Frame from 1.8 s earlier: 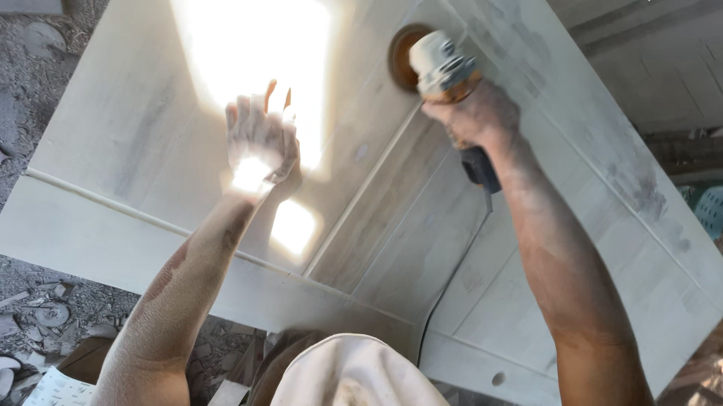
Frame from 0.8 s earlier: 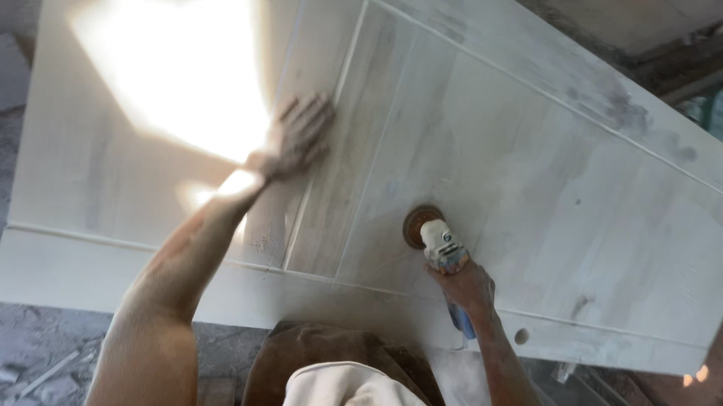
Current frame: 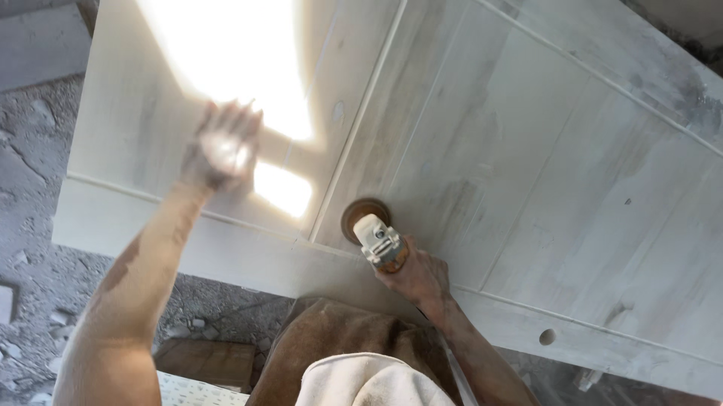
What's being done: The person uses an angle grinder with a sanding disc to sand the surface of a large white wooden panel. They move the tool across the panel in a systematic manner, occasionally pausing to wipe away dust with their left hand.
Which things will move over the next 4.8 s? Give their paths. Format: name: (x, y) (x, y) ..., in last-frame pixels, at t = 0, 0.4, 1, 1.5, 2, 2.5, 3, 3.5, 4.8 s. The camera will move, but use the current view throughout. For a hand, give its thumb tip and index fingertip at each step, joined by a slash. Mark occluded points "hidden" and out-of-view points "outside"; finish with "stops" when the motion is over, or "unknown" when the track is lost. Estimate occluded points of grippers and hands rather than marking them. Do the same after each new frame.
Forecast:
corded angle grinder with sanding disc: (387, 251) (353, 181) (446, 6) (420, 38) (337, 188) (420, 185) (470, 15) (453, 55) outside
left hand: (254, 139)/(262, 110) (246, 64)/(239, 27) (250, 52)/(249, 26) (255, 58)/(250, 31) (246, 66)/(236, 33) (339, 174)/(340, 138) (407, 206)/(414, 169) (402, 227)/(404, 192) (405, 131)/(395, 90)
right hand: (376, 270)/(398, 241) (347, 198)/(374, 174) (425, 33)/(454, 17) (403, 61)/(429, 46) (326, 201)/(356, 182) (410, 204)/(429, 175) (452, 47)/(473, 40) (438, 87)/(456, 74) (464, 9)/(492, 7)

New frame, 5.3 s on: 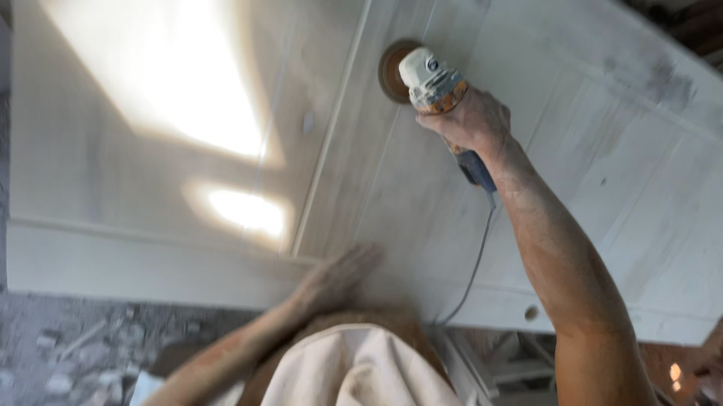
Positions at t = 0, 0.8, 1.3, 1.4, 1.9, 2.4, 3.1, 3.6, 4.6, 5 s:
corded angle grinder with sanding disc: (439, 95) (397, 177) (477, 30) (471, 70) (394, 262) (451, 100) (449, 166) (422, 253) (442, 202) (434, 266)
left hand: (361, 281)/(377, 252) (287, 81)/(265, 46) (289, 78)/(271, 43) (291, 80)/(272, 46) (284, 71)/(262, 34) (333, 119)/(317, 77) (328, 113)/(316, 71) (321, 118)/(302, 82) (331, 115)/(314, 79) (332, 139)/(318, 110)
right hand: (421, 119)/(447, 96) (386, 195)/(414, 173) (454, 53)/(471, 42) (451, 93)/(473, 76) (389, 280)/(410, 250) (437, 117)/(464, 96) (442, 177)/(467, 162) (418, 265)/(436, 243) (427, 217)/(456, 194) (437, 285)/(445, 256)

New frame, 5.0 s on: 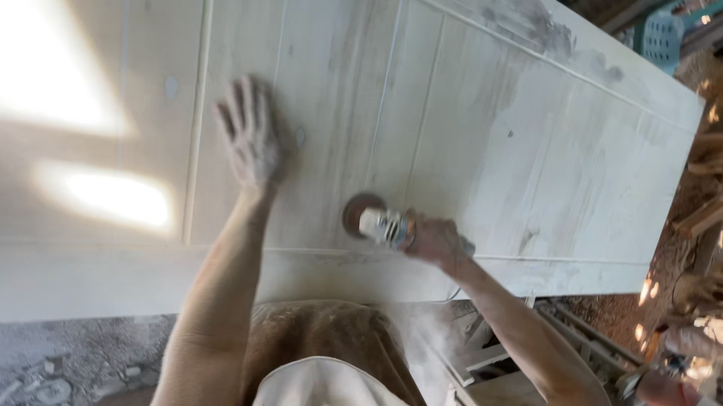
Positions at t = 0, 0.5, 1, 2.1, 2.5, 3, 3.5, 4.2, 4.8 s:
corded angle grinder with sanding disc: (396, 230) (436, 13) (415, 141) (467, 19) (435, 139) (406, 264) (444, 81) (433, 111) (403, 267)
left hand: (275, 110)/(255, 82) (271, 120)/(255, 88) (265, 109)/(250, 83) (269, 117)/(251, 82) (273, 119)/(255, 85) (280, 114)/(262, 85) (278, 118)/(259, 85) (284, 108)/(267, 76) (293, 101)/(275, 70)
right hand: (403, 248)/(406, 220) (419, 37)/(434, 24) (408, 158)/(429, 133) (444, 48)/(463, 38) (420, 157)/(448, 136) (408, 278)/(420, 252) (431, 103)/(450, 89) (419, 131)/(443, 110) (401, 273)/(415, 247)

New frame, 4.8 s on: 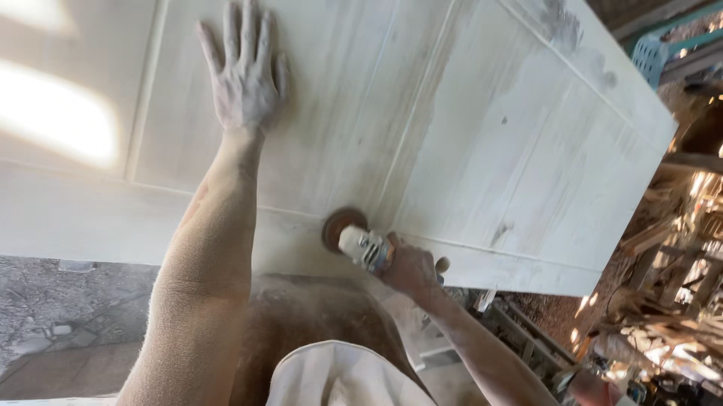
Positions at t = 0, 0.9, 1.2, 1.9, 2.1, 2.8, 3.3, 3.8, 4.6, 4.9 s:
corded angle grinder with sanding disc: (376, 254) outside (431, 55) (377, 197) (411, 108) outside (355, 221) (417, 49) (419, 97) (369, 222)
right hand: (373, 260)/(390, 235) outside (415, 79)/(443, 54) (376, 202)/(392, 185) (394, 127)/(423, 108) (433, 9)/outside (353, 232)/(367, 205) (401, 61)/(425, 52) (406, 107)/(436, 88) (373, 234)/(388, 206)

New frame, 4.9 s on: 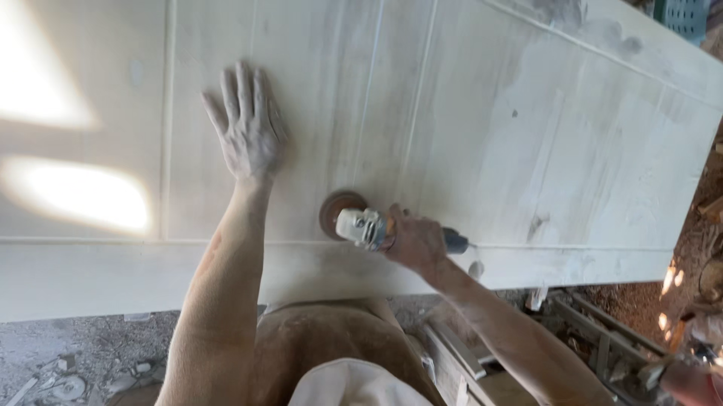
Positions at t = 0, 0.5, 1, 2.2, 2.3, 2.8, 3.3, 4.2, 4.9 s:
corded angle grinder with sanding disc: (378, 231) (398, 122) outside (467, 241) (467, 238) (406, 242) (389, 165) (381, 136) (399, 66)
left hand: (272, 100)/(257, 68) (270, 107)/(256, 73) (269, 110)/(255, 77) (367, 241)/(369, 211) (358, 238)/(363, 207) (322, 119)/(308, 80) (270, 11)/outside outside (287, 31)/outside
right hand: (384, 242)/(395, 213) (383, 135)/(416, 120) outside (446, 248)/(466, 251) (446, 247)/(462, 249) (393, 254)/(412, 237) (380, 179)/(406, 161) (377, 151)/(401, 128) (389, 89)/(417, 72)

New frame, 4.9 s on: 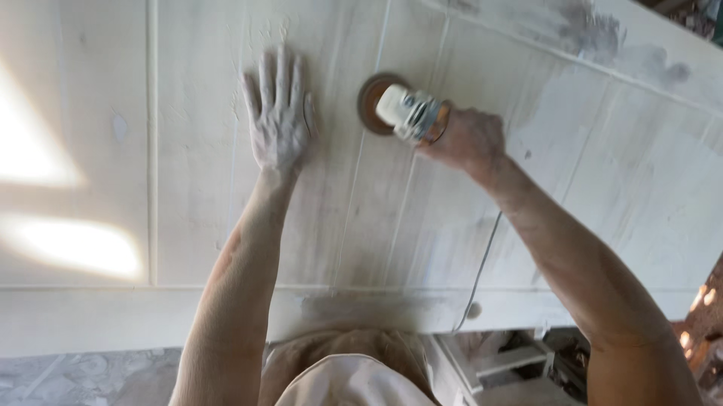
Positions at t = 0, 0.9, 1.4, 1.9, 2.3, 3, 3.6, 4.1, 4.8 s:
corded angle grinder with sanding disc: (423, 121) (389, 302) (450, 128) (395, 8) (318, 27) (344, 300) (468, 183) (506, 58) (436, 321)
left hand: (308, 95)/(295, 57) (313, 116)/(279, 64) (378, 228)/(372, 188) (355, 92)/(336, 47) (302, 193)/(279, 159) (182, 266)/(140, 249) (363, 212)/(349, 177) (353, 192)/(337, 155) (313, 168)/(297, 143)
right hand: (411, 146)/(442, 126) (382, 326)/(399, 286) (440, 154)/(465, 138) (374, 45)/(409, 26) (316, 66)/(341, 50) (346, 322)/(363, 284) (456, 206)/(479, 183) (483, 92)/(501, 80) (432, 336)/(453, 309)

